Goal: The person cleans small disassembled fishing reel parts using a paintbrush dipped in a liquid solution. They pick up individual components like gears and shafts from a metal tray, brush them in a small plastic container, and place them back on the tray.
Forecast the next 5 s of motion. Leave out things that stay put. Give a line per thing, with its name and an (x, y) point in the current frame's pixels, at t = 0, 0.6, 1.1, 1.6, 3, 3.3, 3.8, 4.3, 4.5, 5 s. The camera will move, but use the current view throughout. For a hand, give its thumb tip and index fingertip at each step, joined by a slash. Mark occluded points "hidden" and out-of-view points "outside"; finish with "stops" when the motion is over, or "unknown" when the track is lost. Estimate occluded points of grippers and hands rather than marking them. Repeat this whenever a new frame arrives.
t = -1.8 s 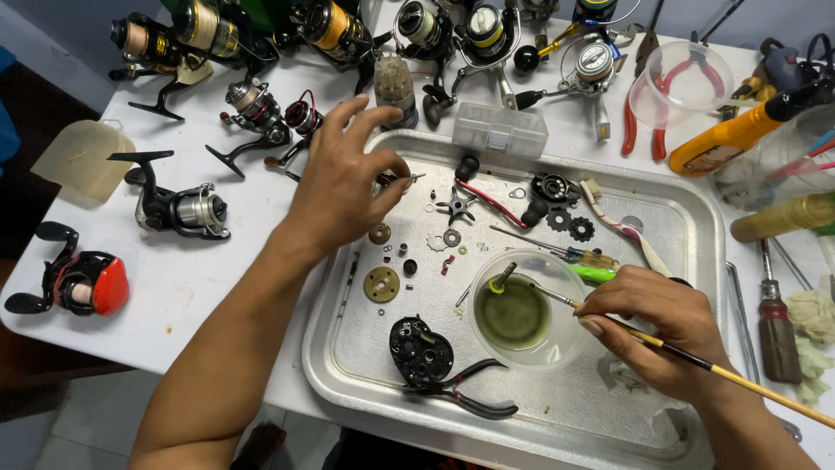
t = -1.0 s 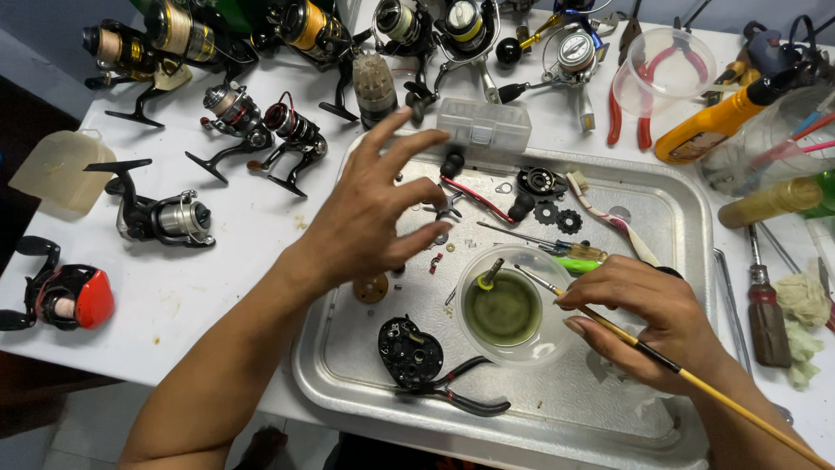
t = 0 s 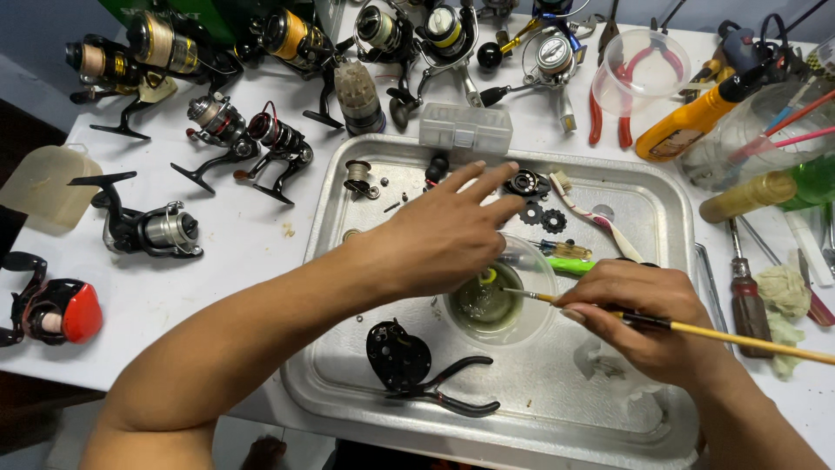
left hand: (493, 252)/(471, 257) (473, 266)/(473, 260) (470, 265)/(472, 264) (467, 259)/(466, 261) (468, 260)/(466, 261) (468, 259)/(466, 260) (467, 258)/(465, 259) (468, 258)/(466, 258) (468, 256)/(465, 256) (475, 254)/(459, 250)

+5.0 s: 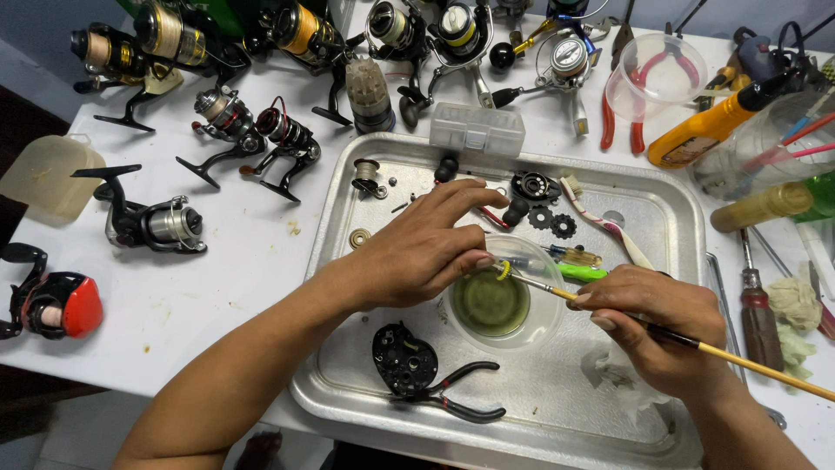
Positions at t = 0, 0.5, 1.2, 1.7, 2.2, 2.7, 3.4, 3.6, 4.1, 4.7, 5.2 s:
yellow-handled paintbrush: (678, 338) (689, 342) (677, 356) (679, 354) (674, 353) (680, 339) (662, 373) (680, 346) (678, 340) (681, 326) (677, 327)
metal shaft with yellow gear: (501, 269) (501, 275) (495, 285) (495, 287) (492, 293) (493, 284) (490, 283) (493, 287) stops
left hand: (489, 260)/(471, 256) (495, 267)/(479, 257) (501, 278)/(477, 269) (502, 281)/(476, 270) (503, 285)/(479, 273) (495, 282)/(475, 267) (478, 260)/(483, 259) (489, 269)/(480, 267) (500, 279)/(476, 266) (487, 283)/(476, 267) (489, 279)/(489, 275)
right hand: (598, 316)/(585, 302) (590, 319)/(586, 299) (570, 318)/(560, 304) (569, 317)/(561, 305) (563, 322)/(551, 315) (583, 307)/(575, 303) (552, 327)/(544, 313) (557, 323)/(547, 312) (560, 322)/(550, 313) (572, 311)/(565, 310) (573, 315)/(566, 314)

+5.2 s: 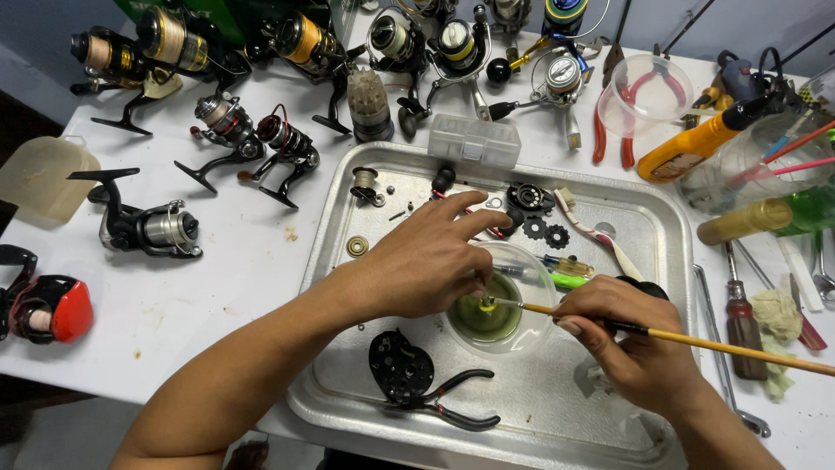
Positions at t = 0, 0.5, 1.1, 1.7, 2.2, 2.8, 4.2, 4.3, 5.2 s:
left hand: (484, 287)/(483, 283) (488, 285)/(473, 272) (485, 276)/(476, 276) (486, 274)/(474, 273) (483, 270)/(473, 269) (484, 268)/(475, 270) (502, 287)/(474, 272) (497, 287)/(480, 269) (508, 293)/(474, 276)
right hand: (566, 323)/(559, 322) (574, 328)/(564, 326) (587, 320)/(573, 316) (589, 317)/(576, 314) (598, 334)/(582, 321) (588, 316)/(574, 311) (598, 318)/(586, 312) stops

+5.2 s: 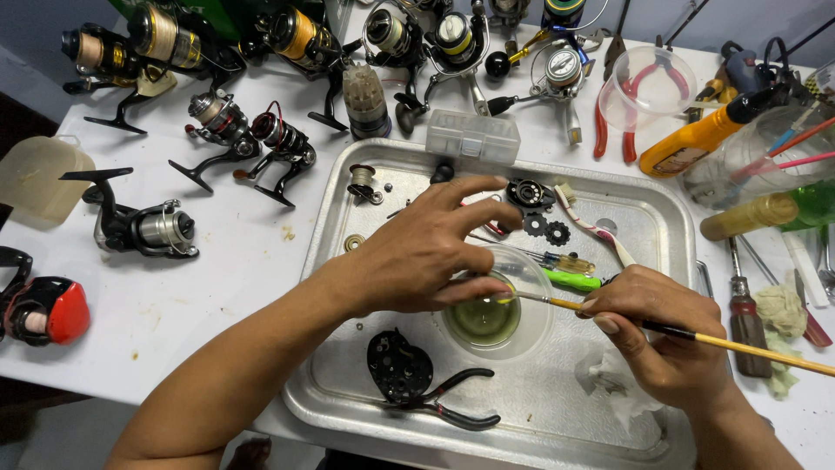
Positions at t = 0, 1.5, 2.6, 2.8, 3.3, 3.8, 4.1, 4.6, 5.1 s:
yellow-handled paintbrush: (678, 333) (651, 370) (661, 362) stops
metal shaft with yellow gear: (501, 298) (477, 219) (398, 230) (398, 229) (396, 233) (402, 216) (393, 227) (395, 220) (390, 224)
round plastic container of cleaning solution: (496, 304) (502, 303) (515, 326) stops
left hand: (509, 293)/(474, 275) (478, 222)/(461, 212) (403, 236)/(393, 211) (404, 237)/(398, 211) (399, 250)/(399, 222) (394, 224)/(401, 213) (397, 222)/(404, 210) (391, 210)/(400, 200) (372, 216)/(380, 213)
right hand: (601, 317)/(587, 314) (570, 338)/(539, 320) (581, 335)/(551, 331) stops

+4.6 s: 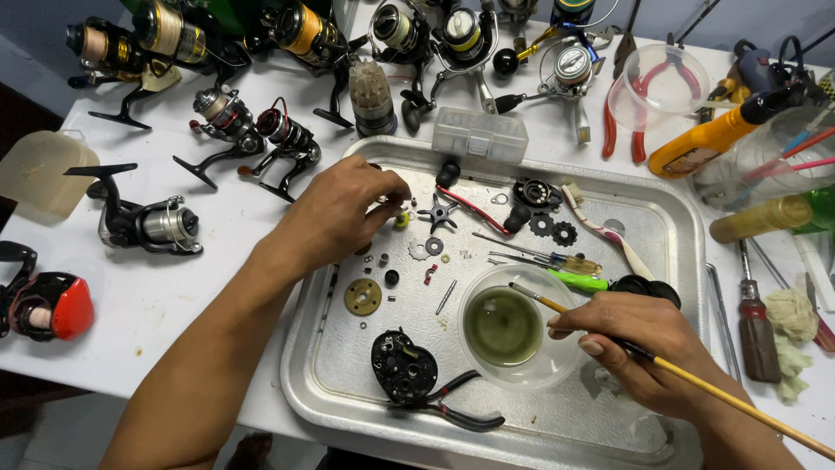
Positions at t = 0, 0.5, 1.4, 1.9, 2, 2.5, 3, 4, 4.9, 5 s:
small brass washer: (445, 257) (445, 257) (445, 257) hidden hidden hidden hidden hidden (480, 286) (503, 305)
left hand: (397, 208)/(405, 198) (377, 213)/(386, 210) (436, 261)/(442, 236) (447, 247)/(436, 250) (445, 244)/(436, 251) (443, 254)/(427, 239) (435, 254)/(421, 252) (436, 252)/(415, 255) (479, 309)/(474, 276) (498, 324)/(497, 289)

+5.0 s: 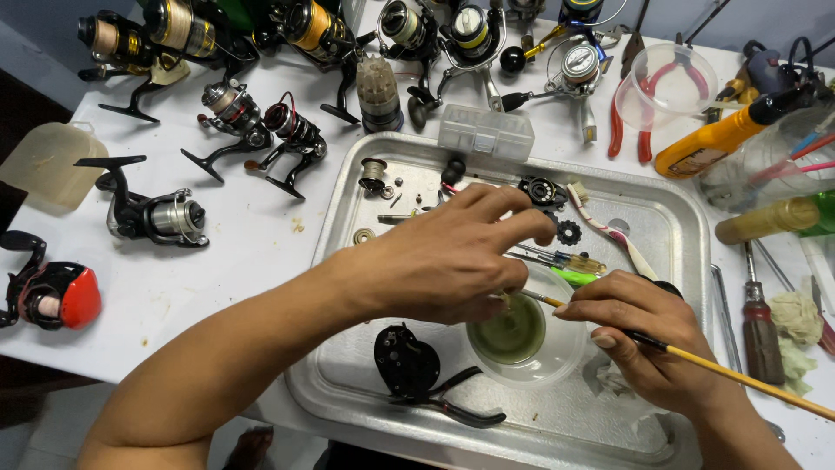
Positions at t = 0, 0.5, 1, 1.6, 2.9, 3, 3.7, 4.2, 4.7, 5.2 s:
yellow-handled paintbrush: (676, 351) (671, 353) (671, 353) (698, 333) (676, 345) (677, 350) (675, 340) (689, 346) (692, 341) (689, 349)
small red reel part: hidden hidden (440, 277) (523, 295) (513, 329) (513, 329) (513, 326) hidden hidden hidden
left hand: (501, 319)/(500, 284) (456, 263)/(448, 236) (431, 273)/(419, 261) (508, 278)/(503, 277) (493, 441)/(483, 332) (479, 444)/(488, 322) (509, 351)/(475, 321) (536, 320)/(515, 319) (539, 316)/(526, 311) (551, 337)/(598, 310)
right hand: (602, 335)/(560, 316) (593, 332)/(560, 318) (594, 333)/(561, 319) (628, 310)/(603, 314) (568, 339)/(575, 339) (563, 343)/(570, 338) (575, 330)/(580, 332) (570, 334)/(580, 334) (585, 330)/(587, 329) (583, 338)/(580, 323)

